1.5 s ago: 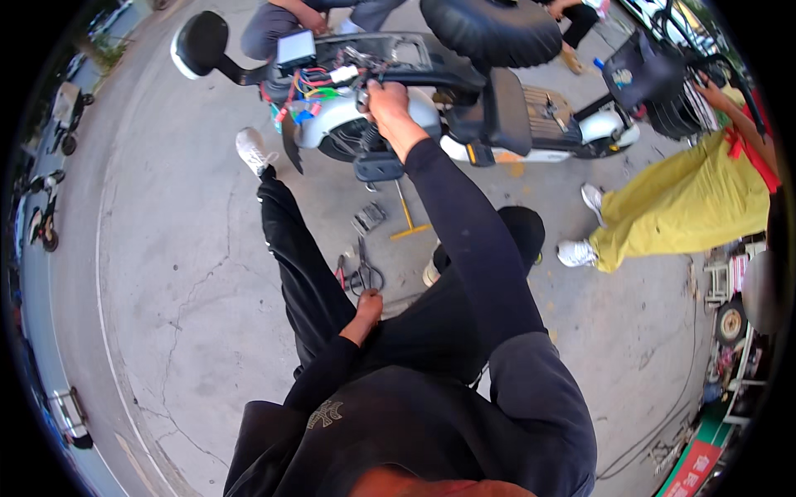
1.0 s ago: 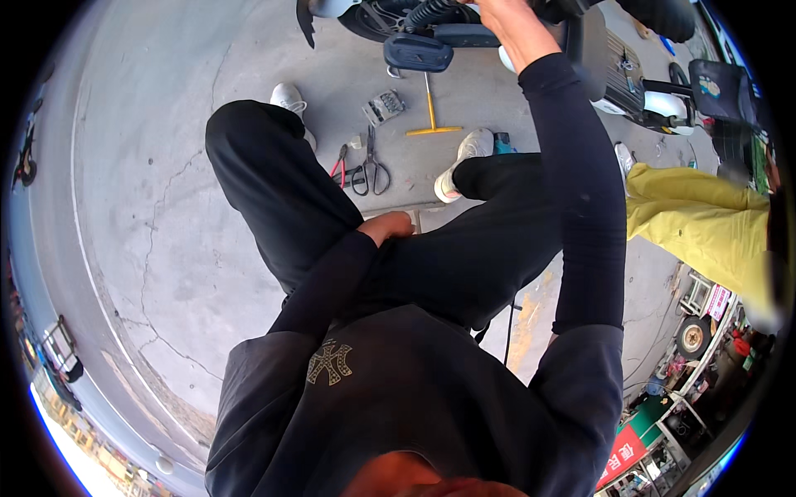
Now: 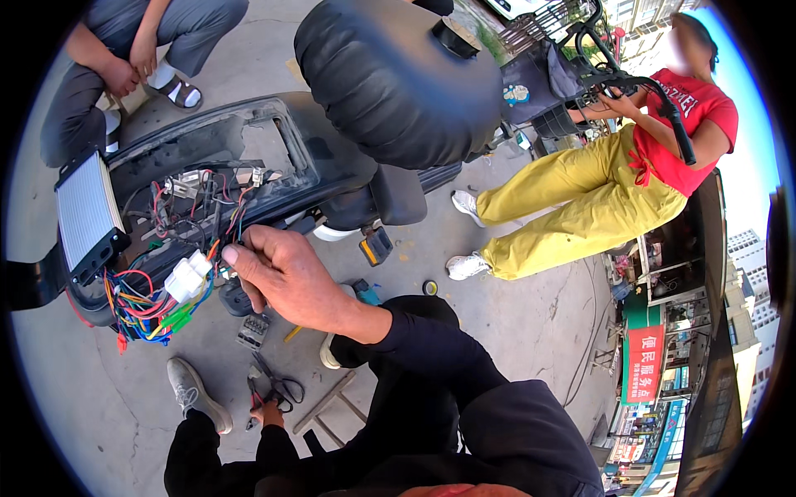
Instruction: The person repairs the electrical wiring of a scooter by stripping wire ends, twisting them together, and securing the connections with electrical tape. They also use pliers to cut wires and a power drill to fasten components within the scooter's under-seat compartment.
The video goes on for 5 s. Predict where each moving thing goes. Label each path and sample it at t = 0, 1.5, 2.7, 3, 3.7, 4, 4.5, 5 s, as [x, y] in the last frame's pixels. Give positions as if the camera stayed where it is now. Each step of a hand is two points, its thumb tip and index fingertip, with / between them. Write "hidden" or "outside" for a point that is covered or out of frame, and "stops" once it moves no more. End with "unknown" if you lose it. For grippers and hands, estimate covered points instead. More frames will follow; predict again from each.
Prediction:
white plastic wire connector: [230, 265] [227, 263] [273, 196] [279, 208] [250, 257] [242, 246] [224, 242] [216, 236]
small folding stool: [331, 411] [327, 423] [314, 419] stops
left hand: [272, 400]/[260, 402] [333, 448]/[313, 459] [249, 308]/[242, 295] [276, 326]/[283, 312] [217, 259]/[216, 249] [226, 262]/[218, 254] [207, 267]/[203, 257] [213, 259]/[203, 244]
right hand: [228, 250]/[250, 276] [248, 287]/[243, 314] [283, 193]/[272, 186] [284, 199]/[274, 194] [255, 251]/[243, 237] [239, 245]/[229, 233] [237, 245]/[222, 229] [230, 237]/[214, 220]

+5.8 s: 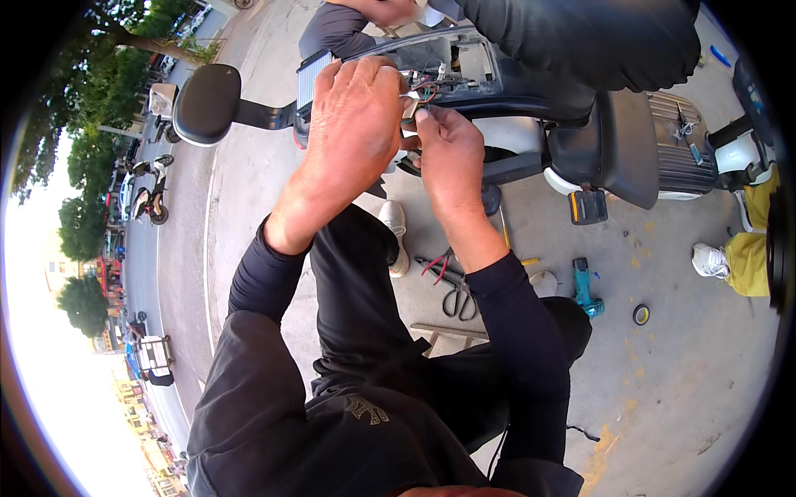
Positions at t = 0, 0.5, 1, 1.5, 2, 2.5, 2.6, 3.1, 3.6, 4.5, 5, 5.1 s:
white plastic wire connector: [409, 107] [425, 62] [478, 121] [481, 127] [478, 127] [476, 132] [481, 129] [483, 137] [473, 137] [449, 140] stops
left hand: [399, 97]/[400, 87] [422, 53]/[417, 44] [461, 114]/[460, 99] outside [401, 69]/[393, 15] [297, 17]/[314, 14] [330, 16]/[345, 25] [422, 36]/[413, 41] [449, 177]/[440, 167] [487, 341]/[480, 322] [439, 292]/[434, 273] [412, 257]/[407, 243]
right hand: [422, 110]/[411, 113] [426, 122]/[434, 123] [457, 113]/[469, 104] [472, 116]/[469, 103] [473, 113]/[468, 100] [469, 116]/[466, 102] [473, 115]/[471, 100] [479, 123]/[475, 106] [468, 137]/[479, 107] [570, 215]/[575, 209] [554, 219]/[559, 214] [553, 228]/[559, 223]

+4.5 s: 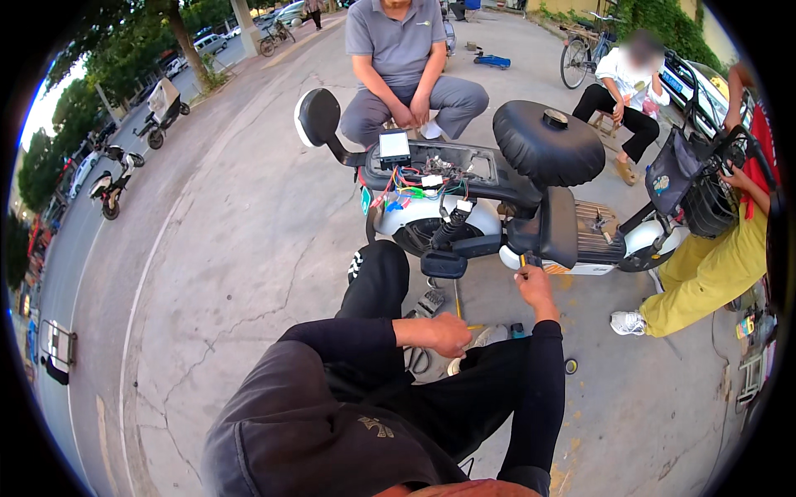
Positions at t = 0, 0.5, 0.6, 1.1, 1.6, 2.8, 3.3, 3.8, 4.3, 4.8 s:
left hand: [461, 357]/[454, 344] [435, 307]/[430, 296] [426, 274]/[420, 267] [390, 137]/[393, 125] [399, 142]/[398, 134] [393, 167]/[410, 144] [401, 169]/[404, 151] [398, 164]/[397, 156] [396, 161]/[396, 160] [397, 164]/[398, 162]
right hand: [518, 275]/[521, 272] [506, 278]/[509, 276] [506, 283]/[509, 282] [485, 257]/[486, 254] [423, 187]/[419, 168] [425, 142]/[423, 142] [413, 138]/[411, 141] [416, 142]/[415, 148] [416, 177]/[420, 170] [414, 164]/[417, 158]

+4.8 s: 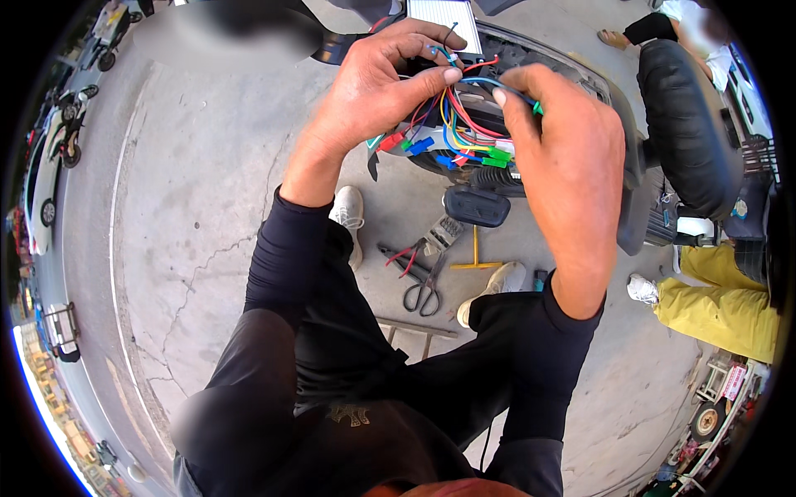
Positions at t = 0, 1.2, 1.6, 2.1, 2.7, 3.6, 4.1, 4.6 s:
bundle of colored wires: [455, 124] [457, 128] [466, 139] [464, 138] [462, 136] [425, 101] [406, 84] [422, 101]
left hand: [455, 73]/[454, 68] [461, 73]/[453, 72] [473, 78]/[463, 64] [476, 78]/[466, 63] [470, 83]/[461, 70] unknown
right hand: [509, 95]/[517, 81] [476, 61]/[472, 51] [496, 57]/[485, 61] [494, 52]/[487, 65] [492, 55]/[482, 64] [637, 222]/[630, 205] [528, 379]/[527, 374] [465, 297]/[471, 296]

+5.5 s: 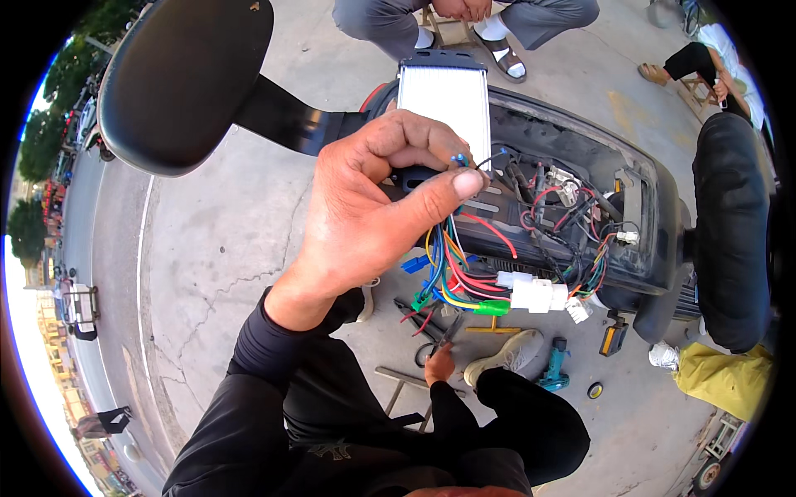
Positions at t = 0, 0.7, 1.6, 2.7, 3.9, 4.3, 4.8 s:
large black-handled scissors: [440, 343] [460, 361] [669, 218] [628, 268] [500, 156] [505, 138] [579, 279]
bundle of colored wires: [450, 263] [447, 240] [485, 272] [455, 266] stops
left hand: [468, 184]/[454, 166] [480, 154]/[477, 137] [488, 212]/[492, 199] [477, 196]/[465, 200] [478, 199]/[481, 198] [482, 194]/[477, 198] [469, 182]/[475, 192]
right hand: [428, 356]/[447, 345] [452, 365]/[465, 368] [599, 266]/[657, 204] [574, 292]/[618, 230] [489, 212]/[518, 144] [522, 191]/[543, 126] [561, 307]/[604, 277]

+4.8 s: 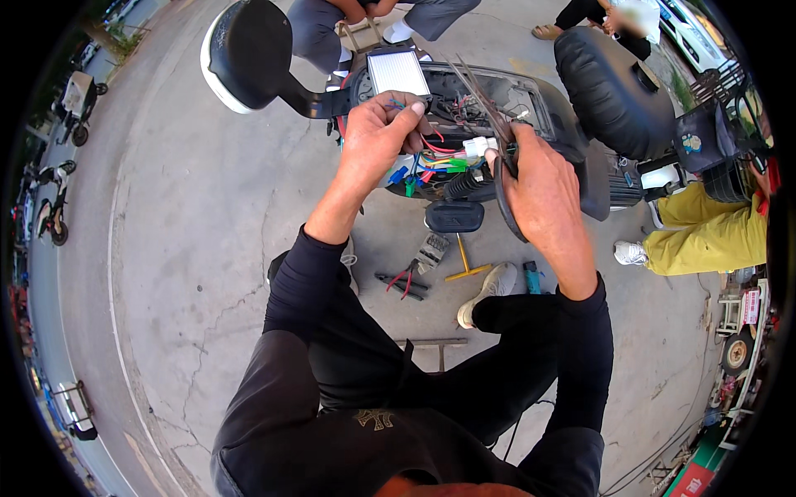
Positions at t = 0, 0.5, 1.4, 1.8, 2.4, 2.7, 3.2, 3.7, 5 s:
large black-handled scissors: [496, 128] [469, 136] [454, 135] [454, 137] [458, 135] [470, 145] [476, 144] [555, 117] [470, 168]
right hand: [498, 156]/[515, 133] [489, 173]/[493, 140] [479, 167]/[483, 143] [478, 168]/[483, 143] [480, 168]/[484, 143] [472, 172]/[472, 145] [488, 160]/[488, 132] [530, 122]/[522, 117] [485, 206]/[495, 163]

